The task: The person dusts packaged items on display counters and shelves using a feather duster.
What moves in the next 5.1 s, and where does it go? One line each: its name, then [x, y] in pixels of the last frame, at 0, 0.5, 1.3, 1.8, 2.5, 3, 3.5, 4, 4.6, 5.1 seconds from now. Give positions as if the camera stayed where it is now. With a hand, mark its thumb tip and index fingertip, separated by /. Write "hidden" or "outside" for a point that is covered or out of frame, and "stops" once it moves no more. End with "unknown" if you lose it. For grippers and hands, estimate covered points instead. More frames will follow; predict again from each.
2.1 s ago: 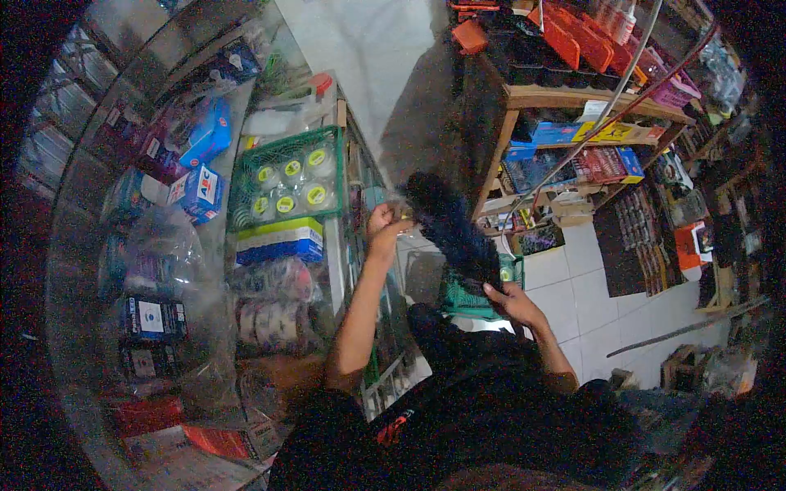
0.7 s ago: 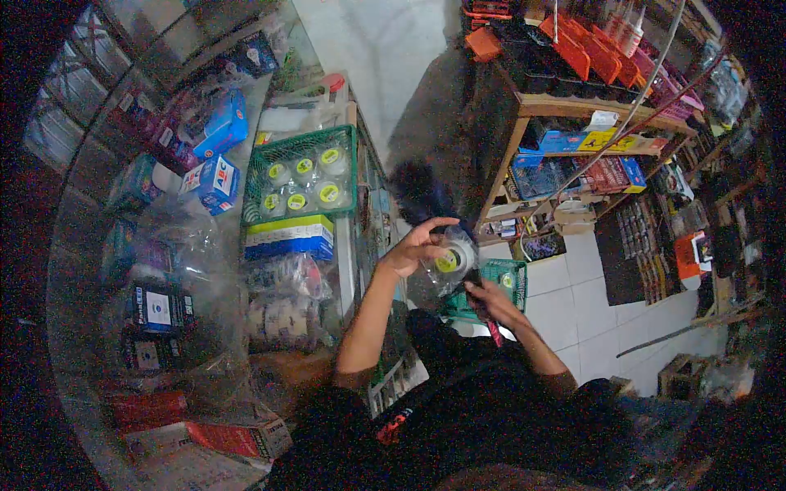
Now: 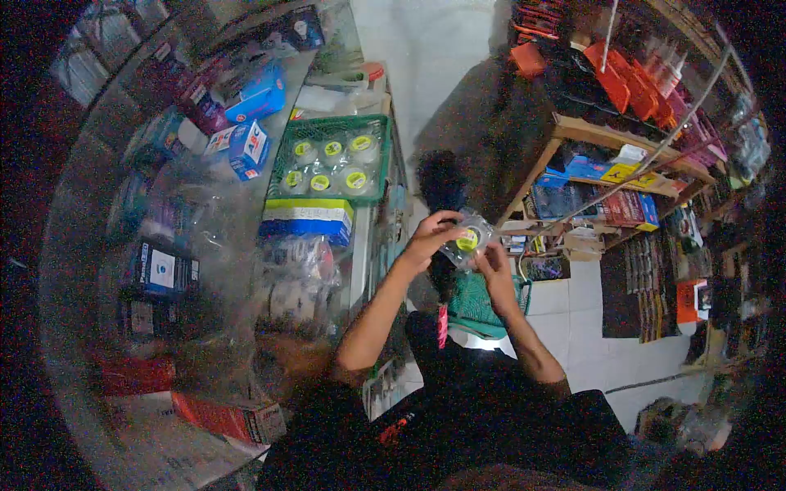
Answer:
black feather duster: [443, 215] [429, 219] [436, 207] [434, 225] [430, 232] [443, 219] [454, 222] [448, 252] [435, 266] [434, 239]
wrapped clear tape roll with yellow label: [468, 239] [472, 187] [301, 153] [294, 151] stops
wrapped clear tape roll with yellow label: [509, 295] [509, 295] [509, 295] [509, 295] [509, 295] [512, 290] [499, 289] [475, 270] [437, 240] [415, 218]
left hand: [461, 232]/[463, 218] [441, 212]/[448, 214] [433, 220]/[440, 220] [436, 216]/[444, 217] [427, 223]/[436, 234] [436, 220]/[443, 235] [449, 224]/[454, 238] [469, 270]/[460, 263] [432, 236]/[444, 241] [406, 216]/[416, 208]
right hand: [475, 256]/[480, 244] [484, 193]/[480, 188] [293, 169]/[302, 162] [329, 151]/[326, 134] [491, 313]/[496, 310] [497, 293]/[516, 291] [491, 291]/[505, 284] [469, 284]/[486, 257] [444, 297]/[464, 278] [438, 292]/[433, 295]

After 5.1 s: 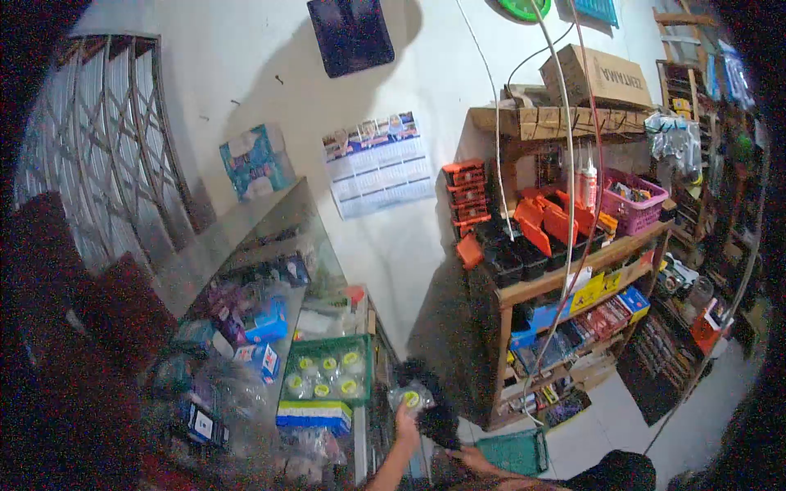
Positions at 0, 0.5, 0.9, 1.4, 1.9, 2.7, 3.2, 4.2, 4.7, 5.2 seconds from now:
black feather duster: [432, 411] [438, 382] [417, 406] [447, 406] [437, 429] [455, 433] [448, 429] [447, 428] [448, 426] [453, 417]
left hand: [404, 399]/[411, 392] [401, 402]/[407, 399] [402, 408]/[412, 403] [407, 410]/[416, 402] [421, 409]/[415, 401] [398, 408]/[419, 401] [393, 408]/[415, 400] [395, 404]/[414, 397] [401, 401]/[420, 393] [409, 402]/[423, 397]
right hand: [448, 449]/[445, 453] [454, 439]/[455, 432] [458, 448]/[458, 448] [482, 449]/[484, 436] [490, 459]/[488, 456] [502, 466]/[499, 459] [500, 458]/[496, 453] [499, 453]/[498, 454] stops

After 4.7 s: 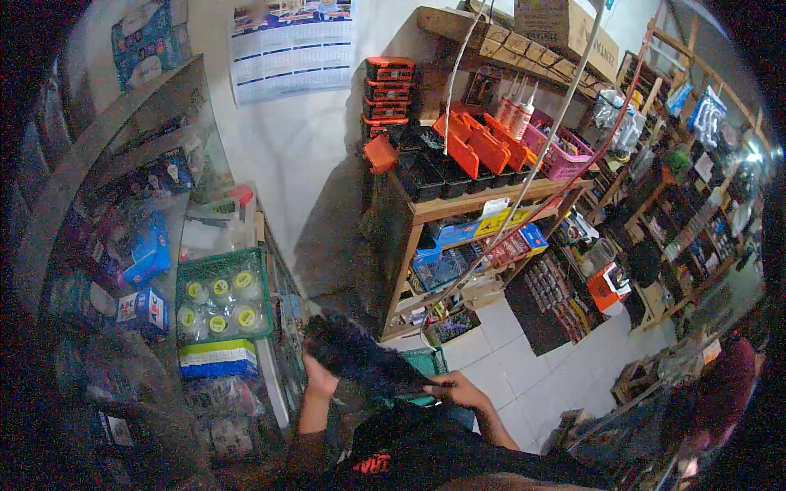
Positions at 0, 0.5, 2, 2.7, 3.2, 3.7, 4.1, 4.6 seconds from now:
black feather duster: [366, 360] [371, 350] [391, 345] [375, 359] [380, 359] [379, 358] [380, 361] [387, 347]
wrapped clear tape roll with yellow label: hidden hidden [334, 339] [326, 337] [319, 335] [317, 329] [318, 329] [323, 335]
left hand: [311, 335]/[331, 323] [319, 333]/[333, 325] [325, 338]/[330, 332] [323, 343]/[328, 334] [311, 333]/[321, 325] [305, 332]/[317, 321] [303, 331]/[315, 320] [314, 332]/[320, 326]
right hand: [426, 389]/[425, 392] [427, 390]/[427, 394] [431, 392]/[440, 402] [435, 394]/[436, 399] [433, 395]/[433, 399] [434, 390]/[439, 396] [435, 388]/[443, 396] [436, 383]/[446, 391]

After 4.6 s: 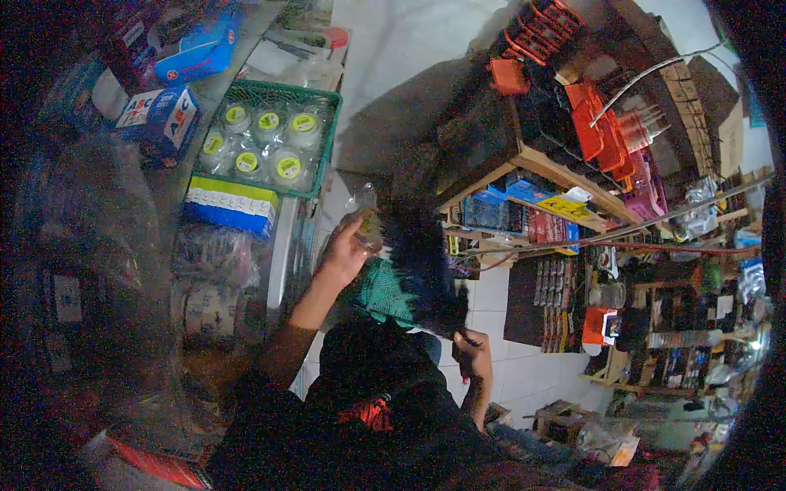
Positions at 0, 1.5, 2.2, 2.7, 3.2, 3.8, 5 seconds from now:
black feather duster: [426, 270] [398, 291] [404, 283] [409, 275] [435, 261] [423, 267] [416, 263]
wrapped clear tape roll with yellow label: [366, 225] [395, 222] [394, 221] [389, 225] [383, 229] [368, 231] [362, 224]
left hand: [358, 217]/[366, 212] [380, 238]/[393, 228] [375, 233]/[389, 223] [377, 234]/[375, 209] [372, 228]/[371, 210] [377, 241]/[371, 221] [377, 237]/[365, 214]
right hand: [455, 333]/[460, 347] [451, 344]/[456, 357] [449, 341]/[454, 354] [450, 337]/[454, 351] [453, 333]/[455, 347] [453, 335]/[456, 349] [445, 329]/[445, 341]

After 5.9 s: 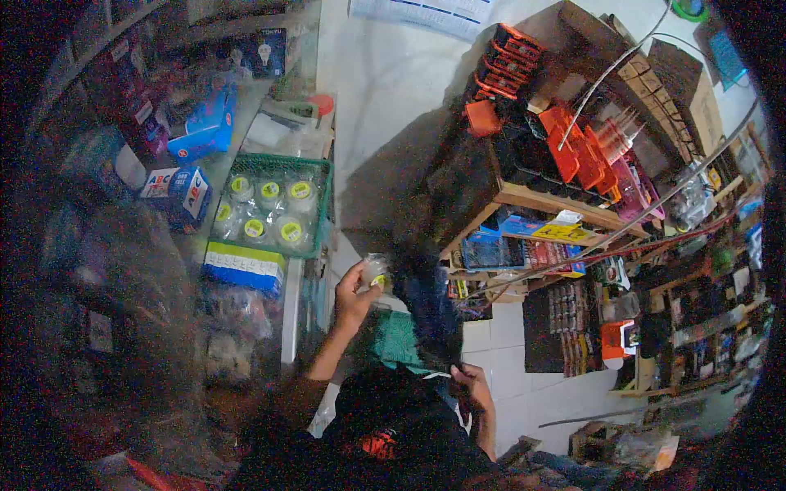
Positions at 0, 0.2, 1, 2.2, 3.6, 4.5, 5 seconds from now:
black feather duster: [429, 304] [408, 314] [419, 316] [402, 312] [401, 319] [433, 301] [439, 305]
left hand: [378, 288]/[368, 263] [376, 291]/[371, 273] [385, 298]/[380, 278] [382, 292]/[373, 272] [382, 295]/[370, 284] [383, 282]/[367, 268] [367, 267]/[350, 252]
right hand: [450, 367]/[452, 379] [446, 372]/[445, 380] [454, 367]/[451, 375] [443, 367]/[446, 378] [444, 372]/[447, 382] [455, 354]/[453, 362] [455, 351]/[455, 359]

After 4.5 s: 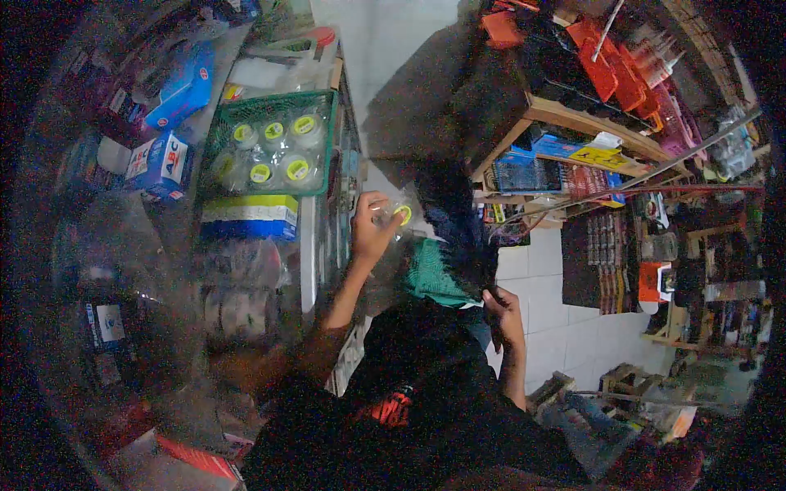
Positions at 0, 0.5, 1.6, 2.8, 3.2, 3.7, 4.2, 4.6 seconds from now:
black feather duster: [461, 231] [468, 235] [493, 241] [493, 281] [505, 320] [497, 330] [510, 407] [517, 403]
wrapped clear tape roll with yellow label: [400, 216] [387, 198] [232, 163] [227, 162] hidden hidden hidden hidden
left hand: [403, 212]/[384, 198] [383, 198]/[363, 183] [260, 163]/[240, 169] [253, 161]/[234, 160] [262, 143]/[238, 140] [454, 255]/[445, 239] [473, 367]/[469, 359] [491, 335]/[487, 327]
right hand: [485, 291]/[483, 300] [487, 286]/[486, 296] [504, 287]/[502, 294] [492, 310]/[489, 317] [498, 332]/[493, 340] [497, 352]/[493, 359] [502, 415]/[497, 418] [510, 416]/[504, 417]

